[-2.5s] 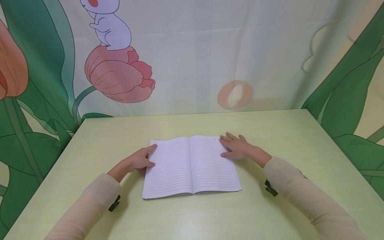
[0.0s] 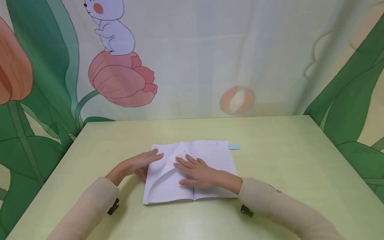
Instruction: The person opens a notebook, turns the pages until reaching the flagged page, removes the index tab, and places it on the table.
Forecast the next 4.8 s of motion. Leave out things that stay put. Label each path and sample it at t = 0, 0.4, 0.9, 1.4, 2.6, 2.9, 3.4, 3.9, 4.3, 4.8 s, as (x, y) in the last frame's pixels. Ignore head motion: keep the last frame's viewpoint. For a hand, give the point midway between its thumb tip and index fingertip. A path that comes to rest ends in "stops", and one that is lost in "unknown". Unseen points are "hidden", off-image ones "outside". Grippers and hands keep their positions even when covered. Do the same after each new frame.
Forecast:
left hand: (163, 151) (163, 156) (164, 161) (159, 161) (161, 162) (160, 162) (160, 162) (162, 155) stops
right hand: (179, 168) (179, 164) (180, 161) (195, 151) (221, 150) (220, 150) (206, 146) (183, 166) (176, 181) (199, 157)

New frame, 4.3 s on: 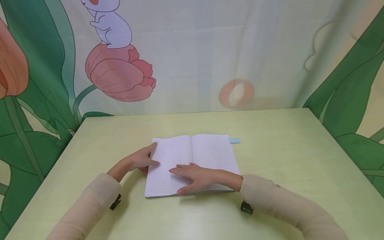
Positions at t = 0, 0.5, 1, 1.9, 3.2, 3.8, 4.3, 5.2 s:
right hand: (176, 175) (199, 151) (220, 138) (223, 144) (178, 154) (179, 158) (202, 148) (220, 142)

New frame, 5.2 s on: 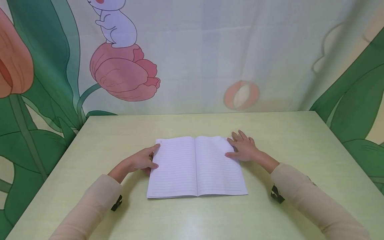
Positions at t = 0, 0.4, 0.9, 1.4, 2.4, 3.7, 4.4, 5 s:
right hand: (224, 144) (222, 147) (206, 146) (185, 156) (195, 162) (223, 145) (202, 153) (187, 165)

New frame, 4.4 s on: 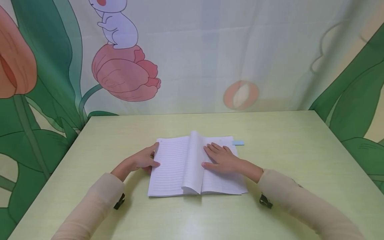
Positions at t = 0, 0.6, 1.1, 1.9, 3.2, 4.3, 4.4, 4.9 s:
right hand: (203, 152) (188, 164) (194, 161) (223, 143) (204, 156) (185, 169) (189, 165) (220, 145)

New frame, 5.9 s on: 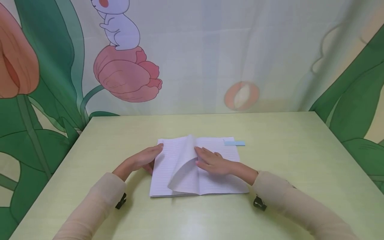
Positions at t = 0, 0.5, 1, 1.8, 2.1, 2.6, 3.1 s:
light blue index tab: (235, 143) (235, 143) (235, 143) (234, 143) (235, 142) (235, 139) (243, 133)
right hand: (196, 152) (185, 168) (211, 151) (235, 143) (236, 141) (236, 137) (246, 129)

